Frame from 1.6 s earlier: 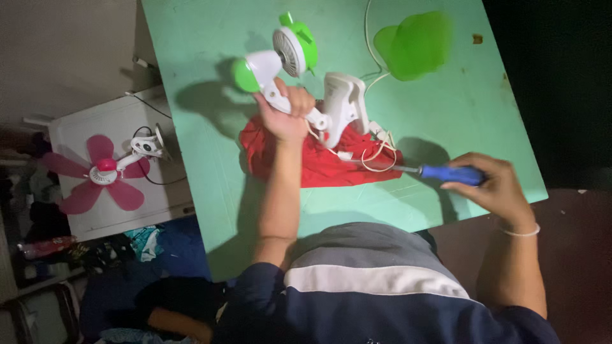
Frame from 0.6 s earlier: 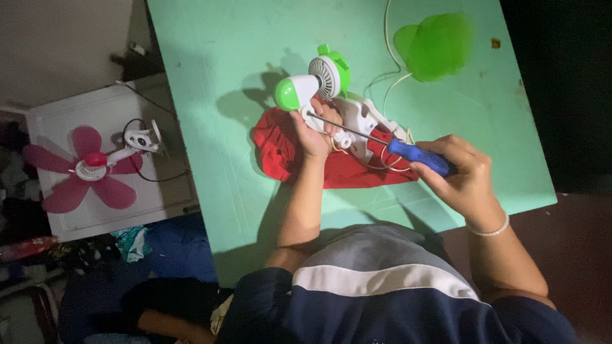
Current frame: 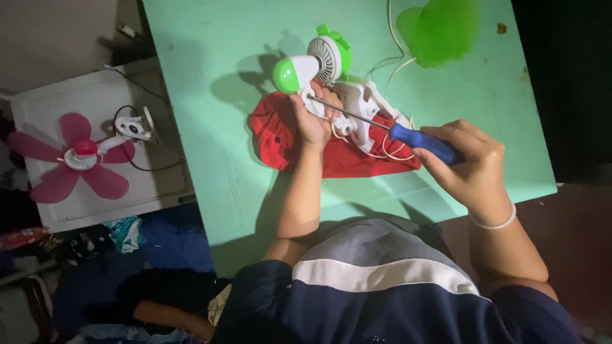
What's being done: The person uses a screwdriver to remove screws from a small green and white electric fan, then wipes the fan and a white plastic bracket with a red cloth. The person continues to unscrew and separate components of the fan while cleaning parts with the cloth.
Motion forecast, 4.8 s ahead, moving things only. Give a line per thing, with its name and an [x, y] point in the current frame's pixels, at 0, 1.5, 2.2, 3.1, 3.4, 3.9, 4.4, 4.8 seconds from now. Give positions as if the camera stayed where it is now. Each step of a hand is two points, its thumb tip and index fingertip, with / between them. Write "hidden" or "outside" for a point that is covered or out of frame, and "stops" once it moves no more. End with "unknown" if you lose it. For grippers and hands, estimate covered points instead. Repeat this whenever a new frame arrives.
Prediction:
blue-handled screwdriver: [396, 132] [404, 131] [401, 143] [394, 132] [394, 137] [395, 137] [385, 139] [389, 133]
left hand: [287, 96]/[319, 97] [290, 103]/[326, 91] [290, 100]/[324, 96] [290, 98]/[317, 107] [289, 97]/[316, 106] [290, 95]/[317, 105] [287, 99]/[315, 109] [293, 97]/[320, 107]
right hand: [416, 149]/[426, 132] [423, 151]/[434, 131] [420, 161]/[431, 146] [413, 154]/[429, 133] [415, 158]/[426, 139] [417, 157]/[426, 139] [406, 164]/[412, 146] [417, 163]/[411, 125]

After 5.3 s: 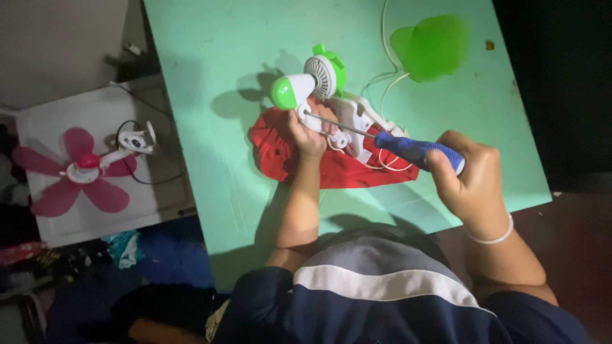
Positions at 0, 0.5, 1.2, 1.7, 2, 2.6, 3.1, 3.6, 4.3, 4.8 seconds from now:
blue-handled screwdriver: [386, 140] [377, 149] [391, 126] [392, 118] [392, 119] [390, 121] [389, 112] [386, 120] [383, 117] [386, 112]
right hand: [426, 152]/[434, 157] [410, 186]/[433, 162] [434, 155]/[442, 130] [442, 120]/[451, 97] [449, 141]/[448, 111] [452, 150]/[458, 107] [452, 137]/[482, 101] [457, 141]/[447, 118] [449, 136]/[452, 118] [451, 133]/[467, 105]

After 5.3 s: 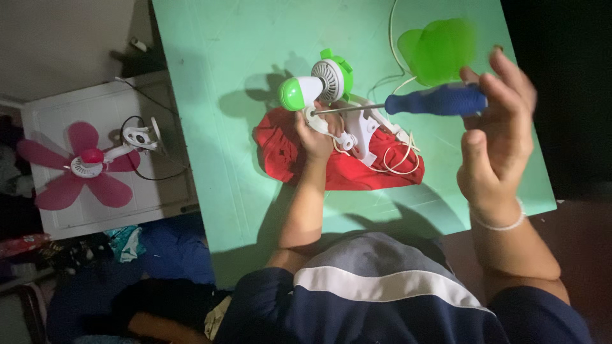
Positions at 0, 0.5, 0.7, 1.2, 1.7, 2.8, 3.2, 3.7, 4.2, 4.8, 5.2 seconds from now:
blue-handled screwdriver: [398, 103] [395, 111] [395, 117] [401, 113] [399, 121] [400, 121] [403, 119] [407, 107] [398, 94] [406, 59] [407, 56]
right hand: [466, 134]/[483, 95] [476, 142]/[485, 113] [459, 136]/[496, 108] [464, 129]/[504, 98] [452, 132]/[495, 113] [454, 133]/[499, 110] [460, 137]/[502, 108] [469, 121]/[507, 94] [463, 92]/[492, 60] [478, 38]/[493, 11] [472, 37]/[488, 9]

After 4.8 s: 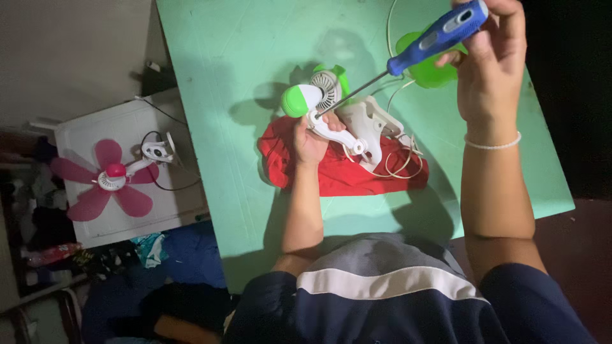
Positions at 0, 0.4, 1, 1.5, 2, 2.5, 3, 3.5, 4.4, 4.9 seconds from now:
blue-handled screwdriver: [400, 63] [399, 60] [396, 58] [393, 53] [390, 54] [395, 55] [389, 45] hidden hidden [382, 48]
right hand: [468, 40]/[483, 13] [461, 39]/[476, 12] [452, 23]/outside [457, 20]/outside [463, 30]/outside [456, 17]/[471, 0] [441, 6]/outside unknown

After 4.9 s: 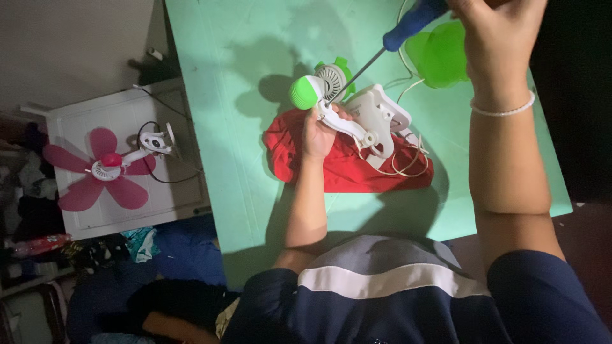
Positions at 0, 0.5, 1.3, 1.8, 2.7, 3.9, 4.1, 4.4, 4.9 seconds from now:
blue-handled screwdriver: [394, 38] [394, 39] [395, 39] [402, 44] [515, 128] [524, 132] stops
green and white fan motor head: [320, 87] [320, 87] [321, 85] [319, 87] [308, 79] [307, 82] [311, 76] [321, 66] [323, 68]
white fan clip base: [377, 114] [377, 114] [377, 112] [375, 114] [380, 95] [370, 77] [371, 79] [377, 105] [381, 92]
white curved plastic bracket half: [346, 126] [346, 126] [346, 125] [345, 126] [341, 108] [343, 119] [345, 119] [346, 120] [340, 129]
white curved plastic bracket half: hidden hidden hidden hidden [340, 97] [338, 91] [345, 84] [353, 74] [349, 58]
left hand: [311, 107]/[332, 109] [312, 109]/[333, 112] [312, 109]/[326, 99] [311, 109]/[329, 107] [309, 98]/[327, 85] [313, 101]/[328, 79] [315, 101]/[329, 79] [312, 102]/[328, 80] [312, 115]/[318, 99]

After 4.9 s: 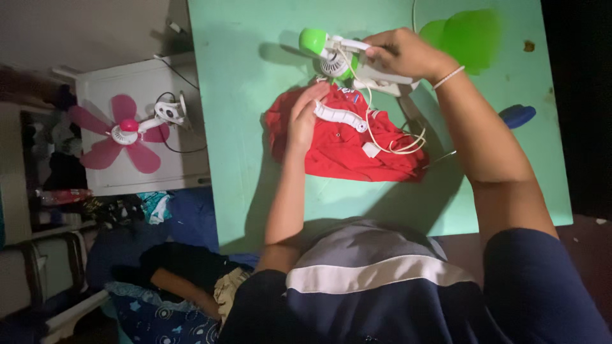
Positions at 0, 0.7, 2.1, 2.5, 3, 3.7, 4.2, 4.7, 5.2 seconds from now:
green and white fan motor head: [327, 53] [330, 59] [329, 58] [332, 53] [338, 50] [343, 49] [342, 58] stops
white fan clip base: [384, 81] [385, 83] [379, 76] [383, 70] [391, 65] [401, 70] [397, 80] stops
white curved plastic bracket half: [354, 44] [350, 48] [345, 42] [350, 32] [367, 38] [374, 34] [386, 20] [348, 96] [331, 135]
left hand: [314, 101]/[321, 85] [326, 67]/[324, 30] [328, 59]/[323, 38] [334, 52]/[328, 27] [346, 37]/[344, 14] [350, 35]/[350, 16] [361, 7]/outside [321, 91]/[326, 81] [300, 139]/[299, 121]
right hand: [371, 54]/[363, 48] [362, 56]/[354, 52] [337, 37]/[331, 38] [343, 24]/[339, 31] [356, 29]/[348, 25] [403, 48]/[388, 42] [416, 23]/[406, 25] [390, 94]/[379, 85] [362, 141]/[356, 127]

